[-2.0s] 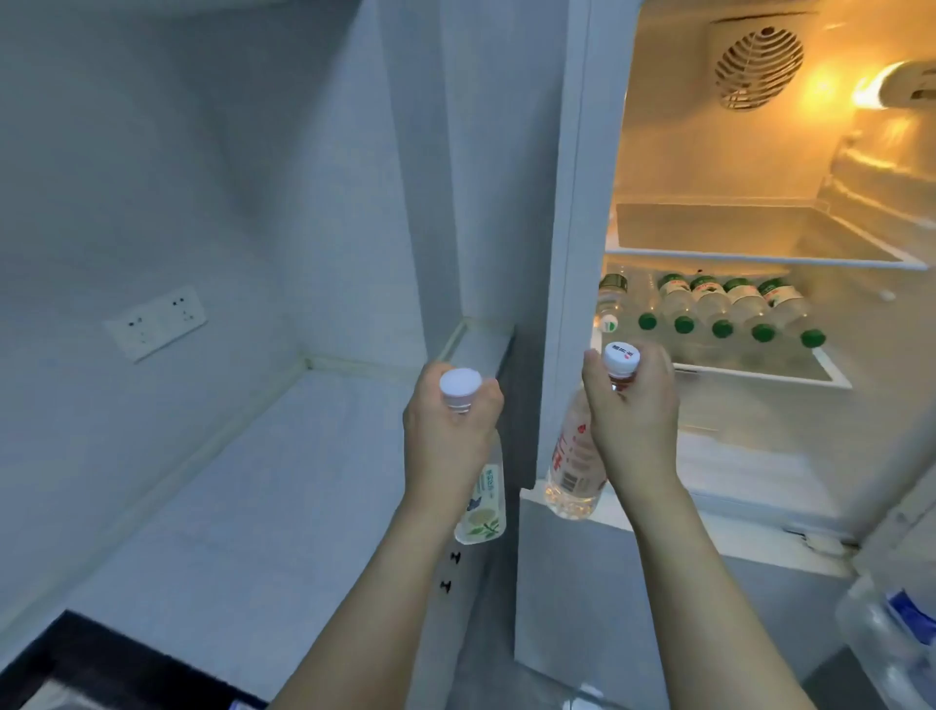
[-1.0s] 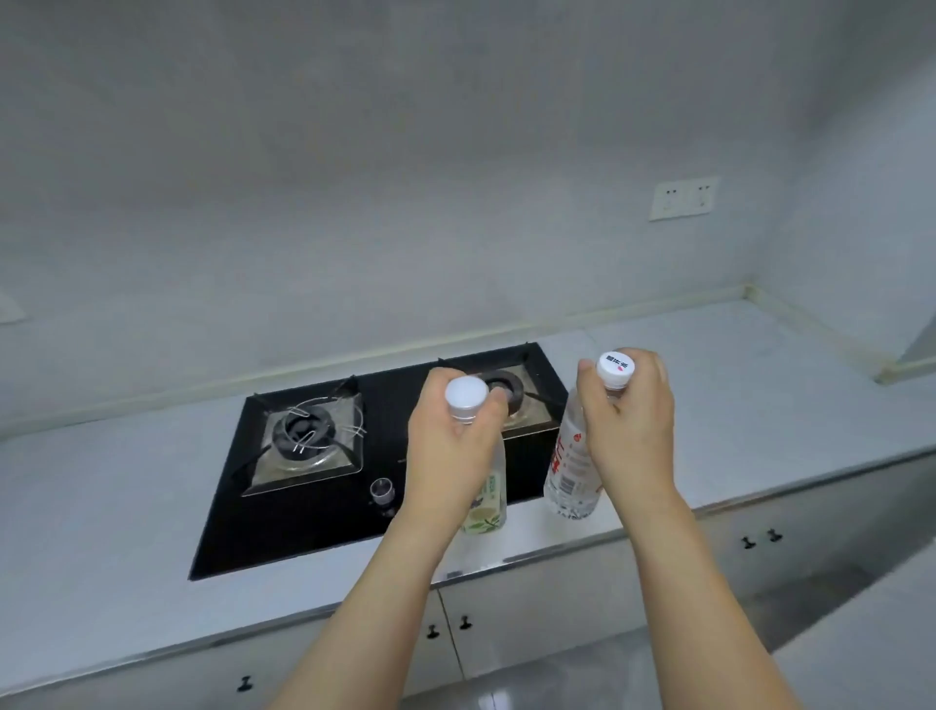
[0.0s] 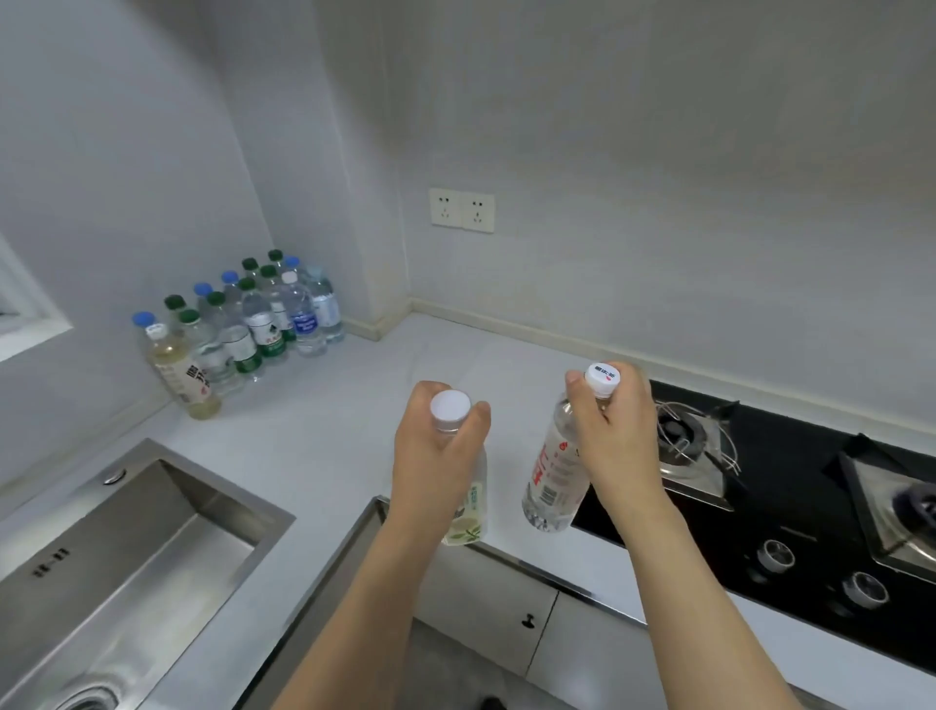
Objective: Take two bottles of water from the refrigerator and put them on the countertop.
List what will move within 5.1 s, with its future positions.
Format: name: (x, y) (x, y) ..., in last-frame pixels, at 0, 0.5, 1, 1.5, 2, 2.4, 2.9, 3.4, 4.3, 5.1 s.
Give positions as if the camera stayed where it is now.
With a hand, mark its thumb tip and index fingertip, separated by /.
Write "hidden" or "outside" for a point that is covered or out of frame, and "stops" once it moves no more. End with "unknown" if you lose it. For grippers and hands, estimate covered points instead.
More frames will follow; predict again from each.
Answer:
white-capped bottle with pale green label: (462, 480) (414, 326) (338, 292) (263, 306) (245, 319) (238, 308) (240, 302) (259, 309) hidden hidden
white-capped bottle with red and white label: (565, 457) (486, 337) (407, 315) (321, 319) (273, 324) (276, 322) (278, 321) (278, 321) hidden hidden
left hand: (481, 405)/(463, 408) (428, 304)/(411, 309) (359, 286)/(347, 290) (283, 308)/(273, 308) (265, 327)/(254, 320) (259, 316)/(243, 311) (267, 316)/(236, 304) (410, 299)/(401, 275) outside outside
right hand: (574, 372)/(583, 381) (484, 280)/(491, 284) (393, 263)/(401, 266) (305, 291)/(313, 288) (251, 303)/(258, 297) (260, 296)/(258, 285) (296, 289)/(295, 271) (437, 287)/(446, 265) outside unknown

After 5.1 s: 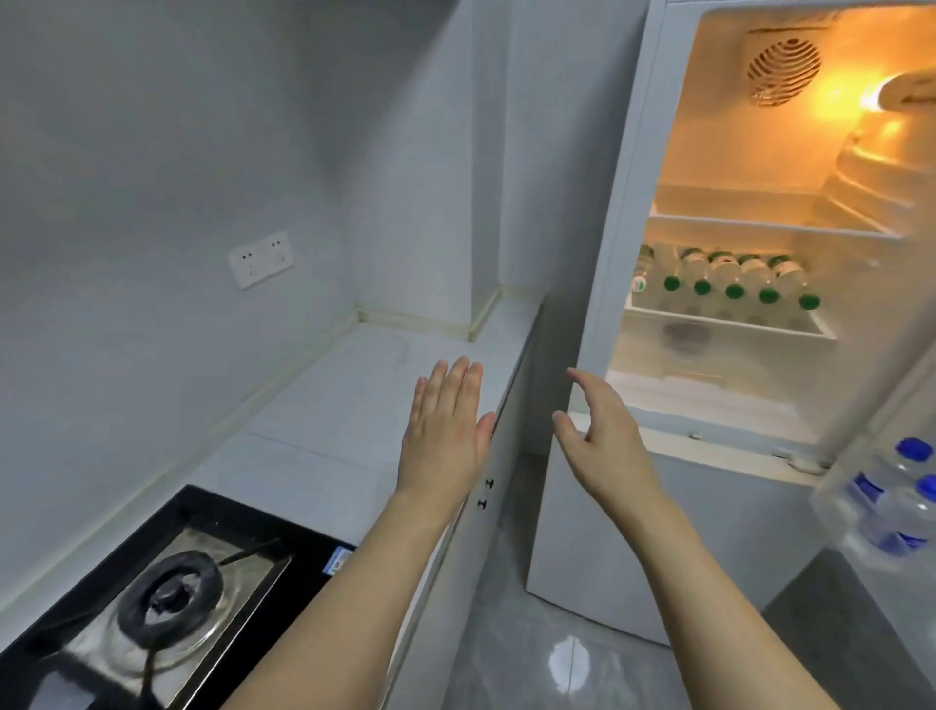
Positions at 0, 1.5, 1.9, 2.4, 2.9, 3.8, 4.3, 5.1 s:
green-capped clear bottle without label: (668, 266) (668, 266) (671, 267) (685, 253) (689, 258) (653, 295) (531, 376) outside
green-capped bottle with green and white label: (696, 269) (696, 269) (702, 266) (735, 261) (749, 267) (702, 308) (584, 360) outside
left hand: (487, 413)/(470, 365) (681, 273)/(665, 289) (683, 275)/(666, 296) (703, 244)/(688, 243) (717, 232)/(704, 231) (664, 259)/(657, 270) (529, 332)/(522, 342) outside
right hand: (560, 409)/(568, 365) (705, 277)/(716, 284) (701, 278)/(711, 282) (747, 249)/(753, 255) (776, 229)/(781, 233) (695, 266)/(700, 270) (567, 317)/(581, 321) outside

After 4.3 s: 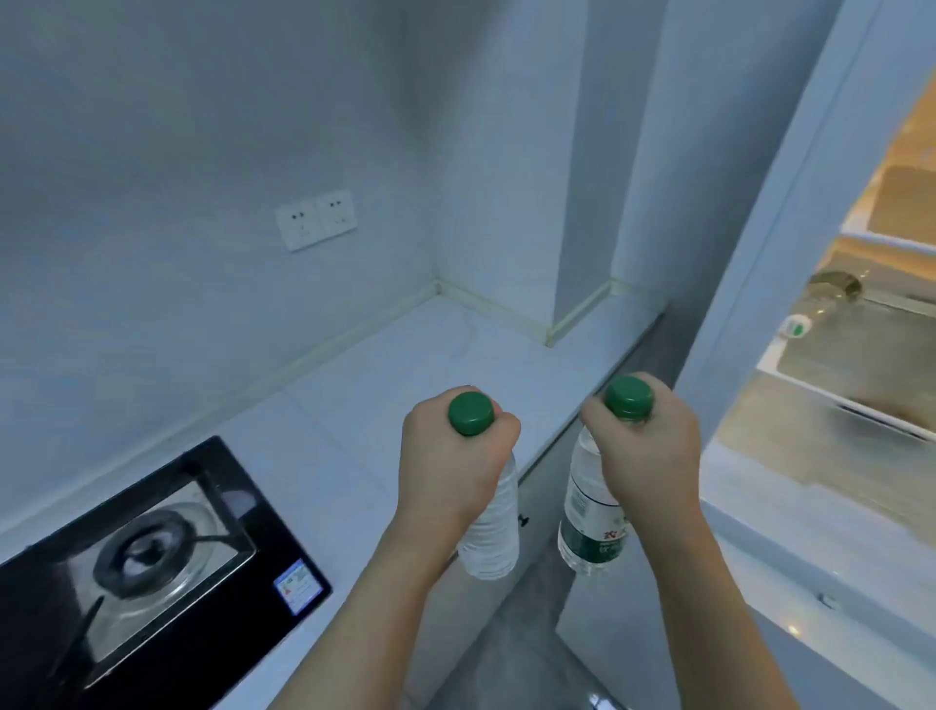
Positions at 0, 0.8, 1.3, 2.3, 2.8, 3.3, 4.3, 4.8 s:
green-capped bottle with green and white label: (601, 486) outside hidden hidden hidden hidden hidden hidden
right hand: (592, 410)/(611, 423) outside unknown

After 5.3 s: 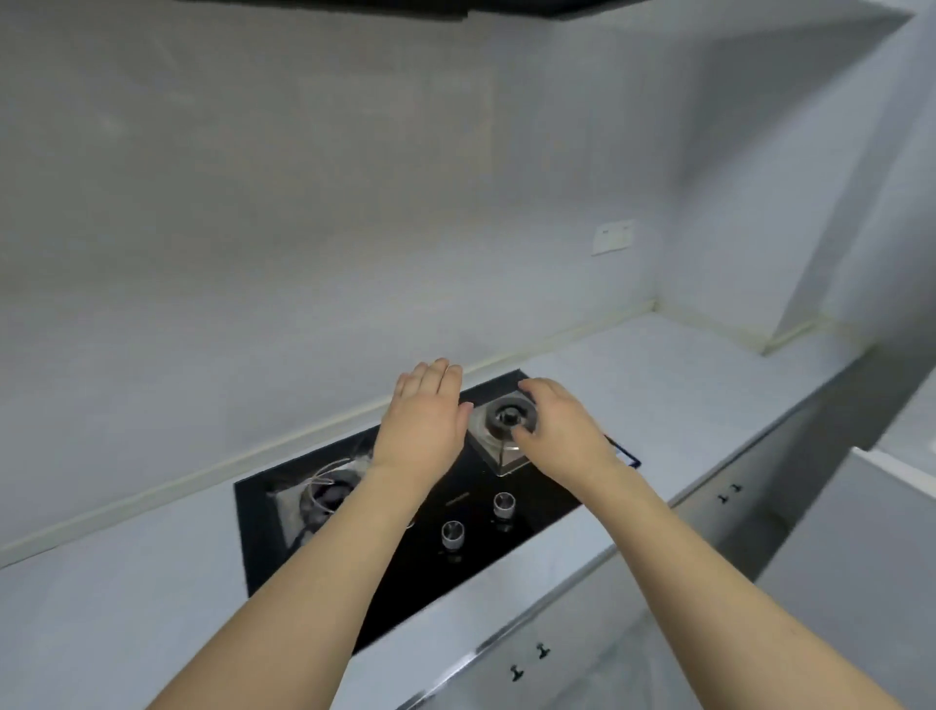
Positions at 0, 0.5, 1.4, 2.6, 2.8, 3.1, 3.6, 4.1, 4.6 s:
left hand: (466, 403)/(453, 366) (768, 400)/(761, 364) outside outside outside outside outside outside outside
right hand: (516, 423)/(521, 379) (844, 443)/(858, 401) outside outside outside outside outside outside outside

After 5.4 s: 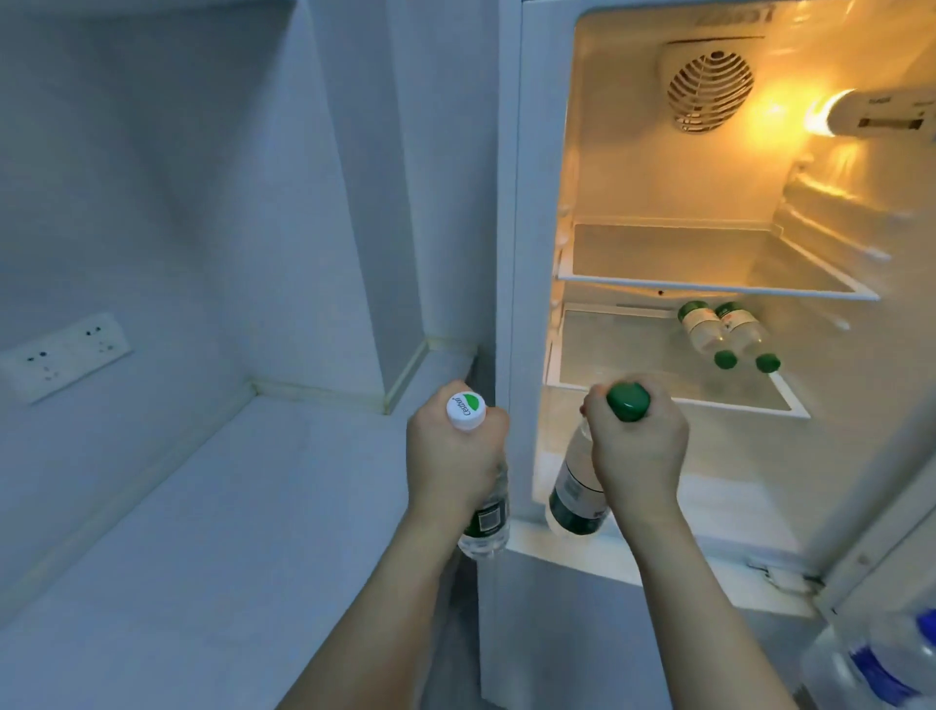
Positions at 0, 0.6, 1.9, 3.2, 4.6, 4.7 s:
dark green label bottle with white and green cap: (480, 486) (332, 610) hidden hidden hidden hidden
green-capped bottle with green and white label: (591, 468) (444, 527) hidden hidden hidden hidden
left hand: (492, 415)/(474, 428) (318, 528)/(299, 548) unknown
right hand: (594, 389)/(601, 401) (419, 449)/(432, 459) unknown

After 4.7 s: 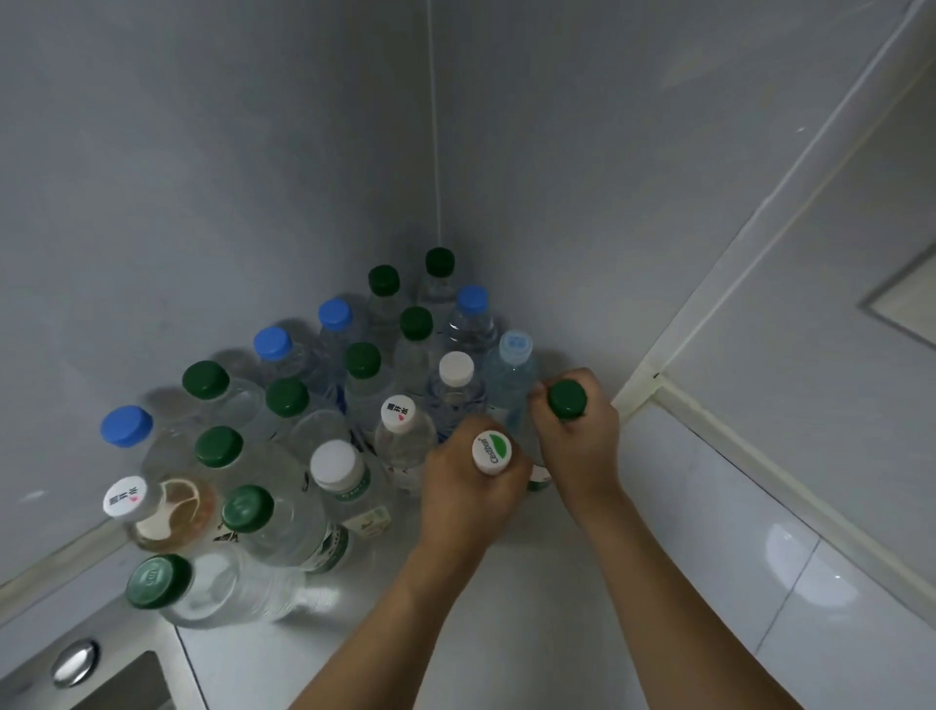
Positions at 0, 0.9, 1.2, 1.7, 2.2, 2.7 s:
dark green label bottle with white and green cap: (488, 477) (482, 481) (492, 451) (494, 461) (494, 461) hidden
green-capped bottle with green and white label: (546, 439) (542, 435) (540, 423) (525, 422) stops
left hand: (515, 447)/(503, 461) (508, 515)/(464, 457) (513, 489)/(471, 443) (535, 555)/(480, 500) outside outside
right hand: (532, 388)/(547, 403) (540, 424)/(538, 409) (531, 417)/(531, 409) (621, 514)/(662, 486) outside outside

